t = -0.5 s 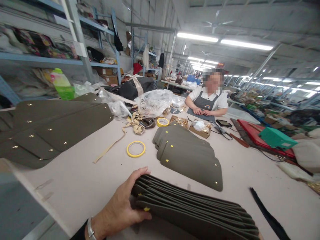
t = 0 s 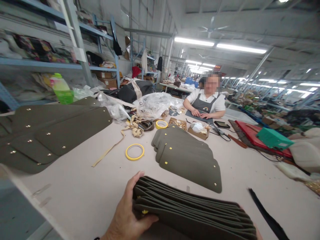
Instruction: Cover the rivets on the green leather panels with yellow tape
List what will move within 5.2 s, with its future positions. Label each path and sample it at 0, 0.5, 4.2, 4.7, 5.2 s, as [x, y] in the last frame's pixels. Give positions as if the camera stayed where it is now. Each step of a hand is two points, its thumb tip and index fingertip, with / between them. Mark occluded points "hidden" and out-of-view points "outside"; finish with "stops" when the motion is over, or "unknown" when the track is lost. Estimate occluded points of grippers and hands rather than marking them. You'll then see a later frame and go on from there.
stack of green leather panels: [193, 213] [190, 215] [197, 216] [199, 216] [191, 212]
left hand: [149, 210]/[139, 175] [150, 205]/[167, 181] unknown

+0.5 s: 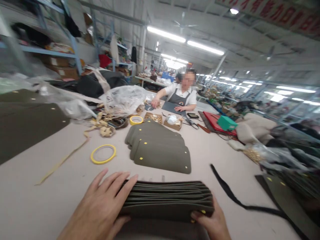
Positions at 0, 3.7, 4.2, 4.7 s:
stack of green leather panels: [164, 203] [169, 202] [170, 201] [163, 201]
right hand: [196, 211]/[200, 185] [206, 210]/[203, 201] [213, 206]/[215, 212] [217, 214]/[215, 216]

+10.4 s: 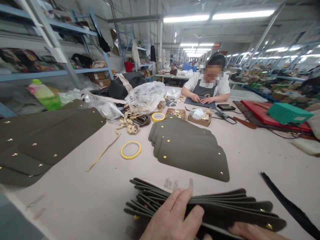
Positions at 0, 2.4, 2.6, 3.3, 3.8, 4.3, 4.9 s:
stack of green leather panels: [202, 212] [176, 198] [175, 201] [187, 200] [183, 206] [197, 191] [191, 194]

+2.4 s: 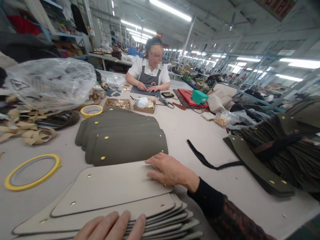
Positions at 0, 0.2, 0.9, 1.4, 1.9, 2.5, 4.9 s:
stack of green leather panels: [113, 203] [110, 206] [110, 209] [117, 221] [121, 194] [112, 200] [272, 161]
right hand: [148, 175]/[146, 165] [141, 183]/[144, 174] [212, 236]/[171, 175] [167, 221]/[166, 181] [161, 184]/[161, 168] [164, 185]/[161, 171] [301, 181]/[297, 179]

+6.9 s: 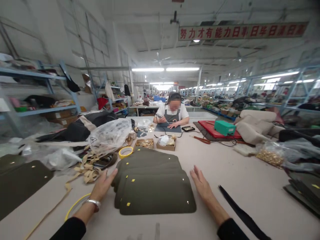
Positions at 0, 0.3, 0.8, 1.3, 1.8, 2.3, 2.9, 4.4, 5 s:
fanned pile of green leather panels: [153, 181] [151, 184] [151, 188] [158, 194] [142, 207] stops
thin yellow tape roll: [80, 209] [80, 209] [80, 209] [80, 209] [80, 209] [75, 211] outside outside [156, 237]
left hand: [117, 167]/[110, 168] [125, 164]/[120, 163] [125, 171]/[122, 166] unknown
right hand: [192, 169]/[193, 165] [176, 165]/[179, 159] [165, 156]/[170, 150] [151, 162]/[158, 156] [149, 166]/[157, 159] [142, 177]/[145, 168] outside outside outside

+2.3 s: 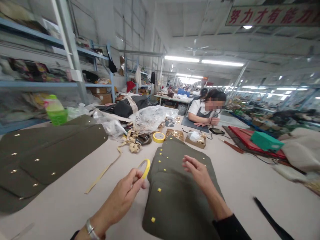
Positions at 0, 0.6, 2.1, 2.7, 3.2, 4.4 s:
thin yellow tape roll: [142, 171] outside [212, 231] [198, 213] [195, 215] [207, 215]
left hand: [142, 178]/[143, 184] outside outside [211, 238]/outside outside [219, 237]/[222, 212]
right hand: [185, 163]/[184, 156] outside outside outside outside outside

